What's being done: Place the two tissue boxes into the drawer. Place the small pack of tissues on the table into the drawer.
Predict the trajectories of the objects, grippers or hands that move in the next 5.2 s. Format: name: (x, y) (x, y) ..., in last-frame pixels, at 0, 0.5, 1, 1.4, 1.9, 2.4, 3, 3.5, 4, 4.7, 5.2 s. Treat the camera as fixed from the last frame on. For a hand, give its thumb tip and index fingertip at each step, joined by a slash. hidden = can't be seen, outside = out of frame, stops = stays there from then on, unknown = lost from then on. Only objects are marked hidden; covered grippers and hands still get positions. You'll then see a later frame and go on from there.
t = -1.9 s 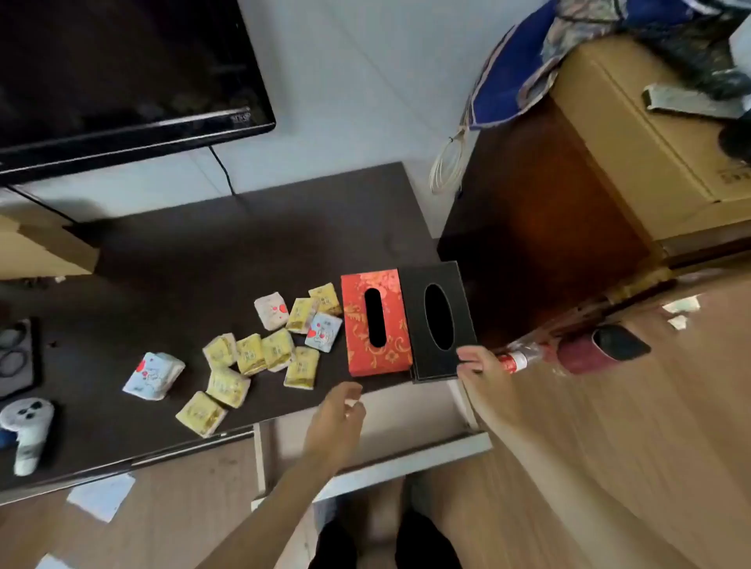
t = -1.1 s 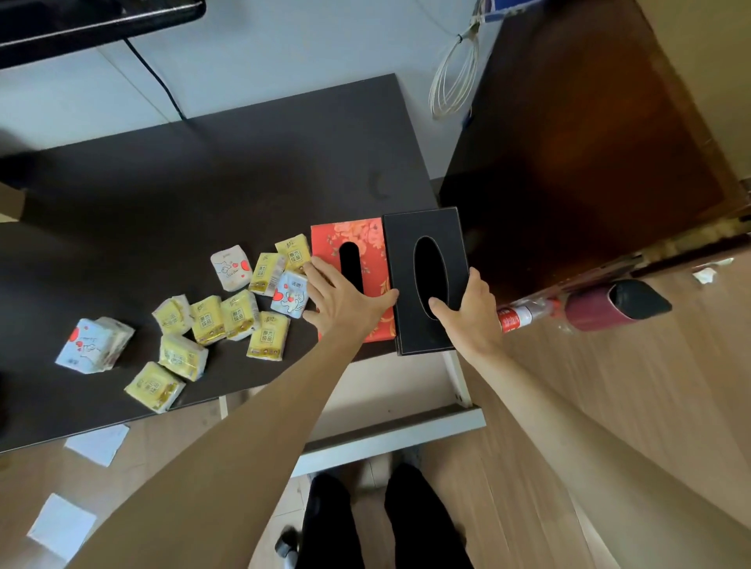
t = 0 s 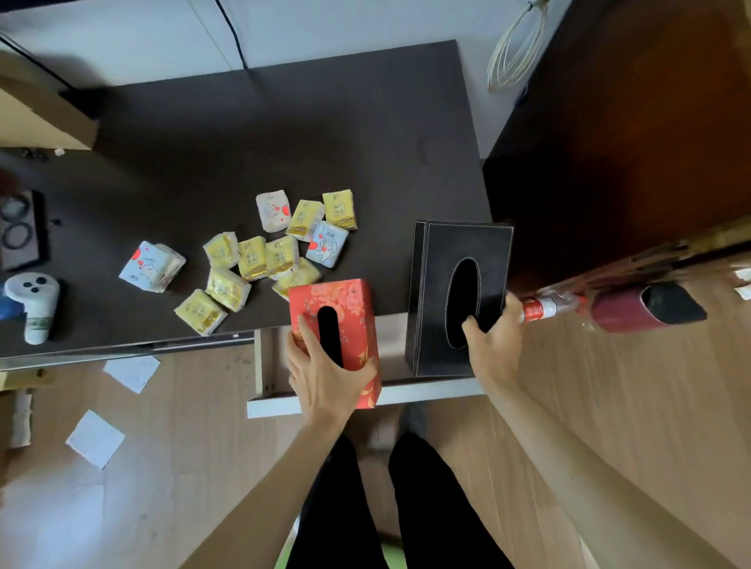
red floral tissue box: (334, 338) (329, 346) (335, 393) (335, 410) (352, 394) (358, 396) (379, 405) (380, 406) (388, 411) stops
black tissue box: (461, 299) (444, 325) (448, 374) (448, 394) (439, 385) (440, 382) (442, 385) (444, 389) (447, 395) (447, 387) (447, 387)
yellow tissue pack: (201, 312) (201, 312) (201, 312) (201, 312) (201, 312) (201, 312) (201, 312) (201, 312) (201, 312) (196, 302) (194, 284)
left hand: (378, 358)/(300, 313) (369, 370)/(301, 330) (375, 420)/(309, 372) (374, 429)/(310, 387) (388, 412)/(330, 372) (350, 394)/(317, 371) (373, 406)/(355, 392) (367, 379)/(362, 352) (371, 378)/(362, 352) (205, 310)/(196, 286) (208, 309)/(184, 276)
right hand: (467, 320)/(495, 296) (453, 344)/(478, 318) (460, 393)/(484, 368) (460, 414)/(490, 387) (450, 402)/(477, 375) (442, 419)/(447, 396) (443, 444)/(447, 424) (427, 357)/(432, 320) (425, 359)/(439, 326) (290, 271)/(288, 261) (348, 212)/(358, 200)

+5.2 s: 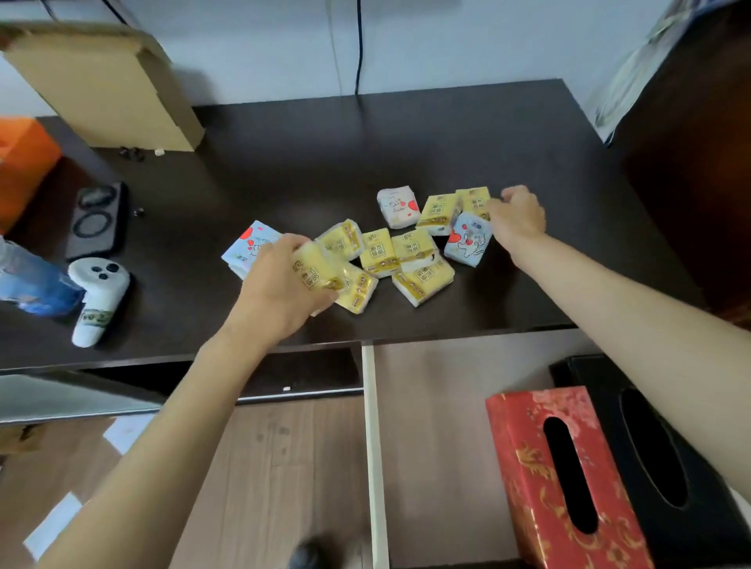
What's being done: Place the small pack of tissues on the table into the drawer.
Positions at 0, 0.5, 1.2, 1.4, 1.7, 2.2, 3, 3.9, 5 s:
yellow tissue pack: (317, 267) (421, 259) (432, 405) (421, 415) (424, 409) (424, 438) (436, 408) (430, 420) (430, 420)
yellow tissue pack: (474, 202) (509, 181) (489, 379) (477, 405) (469, 402) (470, 415) (462, 411) (468, 420) (468, 420)
yellow tissue pack: (354, 289) (354, 289) (354, 289) (354, 289) (354, 289) (354, 289) (354, 289) hidden (374, 308)
yellow tissue pack: (438, 212) (438, 212) (438, 212) (438, 212) (438, 212) (438, 212) (438, 212) (438, 212) (463, 206)
left hand: (341, 294)/(316, 249) (420, 258)/(426, 227) (434, 405)/(448, 386) (418, 409)/(434, 396) (420, 403)/(431, 386) (444, 465)/(425, 417) (439, 434)/(430, 400) (374, 301)/(359, 297) (391, 328)/(364, 319)
right hand: (497, 201)/(502, 194) (504, 187)/(526, 172) (481, 382)/(495, 361) (475, 402)/(489, 389) (472, 397)/(479, 386) (462, 441)/(467, 383) (463, 431)/(471, 409) (468, 275)/(458, 278) (451, 217)/(486, 179)

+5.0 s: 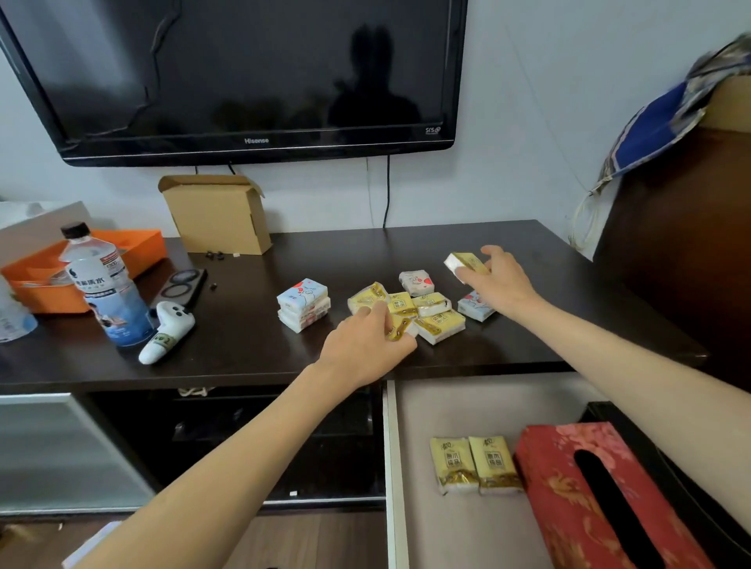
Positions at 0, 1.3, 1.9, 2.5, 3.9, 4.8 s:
yellow tissue pack: (398, 324) (477, 559) (473, 560) (480, 534) (475, 521) (475, 521)
yellow tissue pack: (466, 264) (524, 524) (518, 536) (514, 522) stops
yellow tissue pack: (400, 305) (400, 305) (400, 305) (400, 305) (406, 308) (474, 509)
yellow tissue pack: (440, 326) (440, 326) (440, 326) (440, 326) (460, 330) (534, 483)
left hand: (412, 333)/(389, 332) outside/(469, 538) outside/(469, 529) (479, 557)/(476, 509) (409, 325)/(403, 285) (490, 558)/(472, 485)
right hand: (457, 268)/(481, 248) (528, 558)/(518, 511) (532, 564)/(512, 515) (529, 542)/(523, 517) (456, 347)/(469, 305) (542, 518)/(539, 477)

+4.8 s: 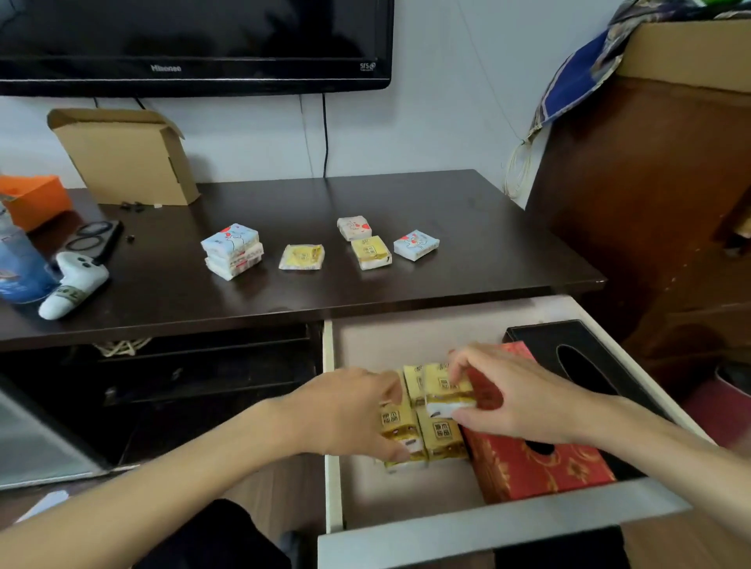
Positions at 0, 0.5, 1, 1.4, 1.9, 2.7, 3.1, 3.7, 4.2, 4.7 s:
yellow tissue pack: (405, 452) (405, 452) (405, 452) (405, 452) (405, 452) (403, 428) stops
yellow tissue pack: (398, 420) (413, 480) (414, 482) (411, 489) (411, 489) (412, 479) stops
yellow tissue pack: (447, 388) (457, 447) (463, 474) stops
blue cartoon tissue pack: (230, 241) (230, 241) (230, 241) (230, 241) (230, 241) (230, 241) (230, 241) (225, 238) (298, 274) (293, 293)
white cartoon tissue pack: (235, 258) (235, 258) (235, 258) (235, 258) (235, 258) (235, 258) (235, 258) (235, 258) (242, 249) (186, 273)
left hand: (409, 456)/(398, 401) (423, 504)/(427, 469) (428, 503)/(422, 469) (417, 507)/(416, 469) (409, 508)/(417, 459) (412, 477)/(403, 432) (376, 398)/(377, 381) (191, 285)/(181, 265) (245, 263)/(227, 237) (185, 281)/(164, 259)
right hand: (454, 416)/(454, 385) (463, 483)/(457, 446) (472, 489)/(471, 463) (461, 492)/(455, 465) (446, 485)/(448, 443) (440, 494)/(432, 423) (390, 377)/(397, 375) (206, 252)/(236, 210) (283, 289)/(299, 247) (226, 266)/(243, 238)

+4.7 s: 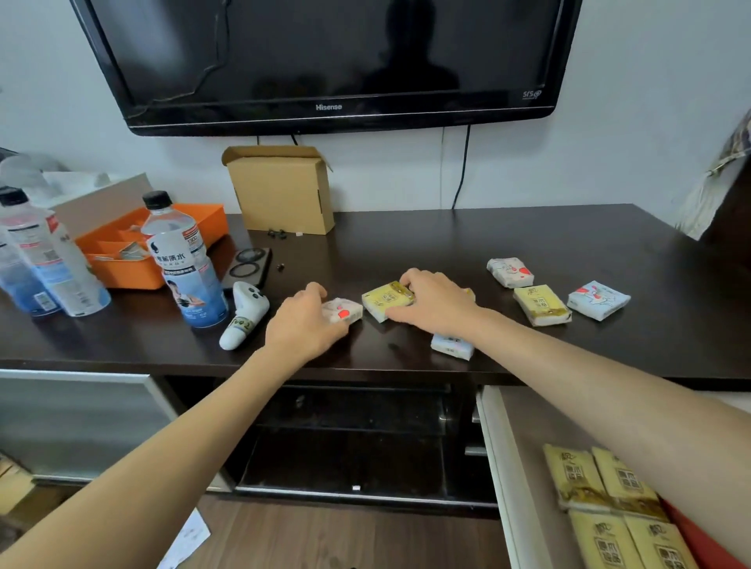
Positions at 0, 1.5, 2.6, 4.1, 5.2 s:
yellow tissue pack: (542, 304) (542, 304) (542, 304) (542, 304) (568, 316)
yellow tissue pack: (387, 299) (526, 337) stops
blue cartoon tissue pack: (598, 300) (593, 303) (662, 462) (645, 479) (645, 479)
blue cartoon tissue pack: (453, 345) (470, 342) (597, 469) stops
white cartoon tissue pack: (341, 311) (393, 323) (393, 323) (406, 326) (459, 350)
left hand: (346, 322)/(325, 296) (479, 369)/(472, 327) (609, 502)/(589, 433) (438, 354)/(416, 298) (480, 381)/(457, 309)
right hand: (386, 309)/(400, 278) (613, 297)/(591, 290) (686, 504)/(643, 429) (532, 343)/(518, 316) (562, 337)/(556, 299)

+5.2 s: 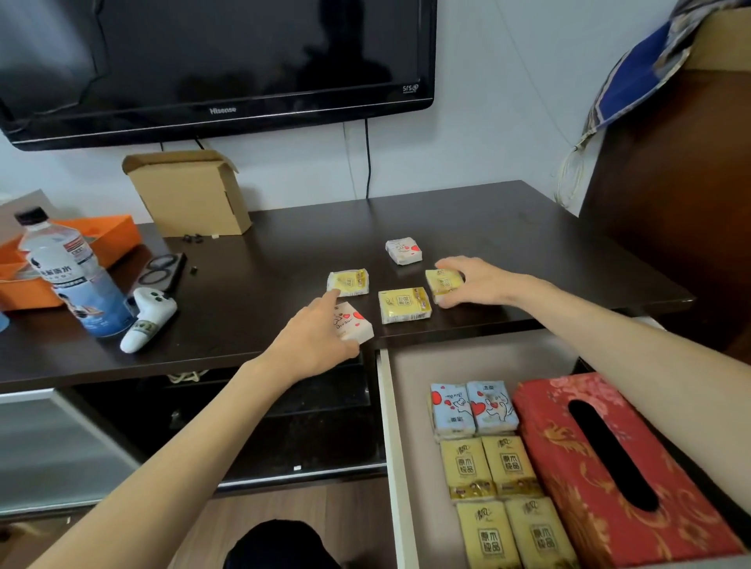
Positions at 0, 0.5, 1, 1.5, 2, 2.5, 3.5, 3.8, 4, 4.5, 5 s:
yellow tissue pack: (445, 283) (501, 340) (535, 426) (511, 452) (514, 464) stops
yellow tissue pack: (405, 304) (405, 304) (405, 304) (405, 304) (405, 304) (405, 304) (403, 311) (406, 317) (405, 317) (426, 334) (491, 536)
white cartoon tissue pack: (351, 324) (463, 409) (479, 470) (476, 472) (475, 471) (467, 462) stops
white cartoon tissue pack: (404, 250) (404, 250) (404, 250) (404, 250) (404, 250) (404, 250) (428, 266) (450, 279) (459, 289) (480, 310) (555, 502)
left hand: (359, 346)/(340, 288) (476, 447)/(464, 389) (481, 493)/(484, 441) (485, 492)/(480, 434) (486, 490)/(479, 433) (383, 310)/(383, 310) (424, 331)/(394, 315) (412, 337)/(399, 311) (414, 339)/(398, 314) (441, 357)/(417, 326) (500, 565)/(495, 504)
right hand: (436, 301)/(436, 270) (485, 356)/(506, 344) (525, 458)/(534, 429) (501, 478)/(499, 439) (506, 470)/(504, 445) (458, 291)/(449, 295) (429, 278)/(429, 270) (453, 295)/(459, 284) (457, 309)/(469, 294) (477, 333)/(474, 294) (576, 535)/(542, 484)

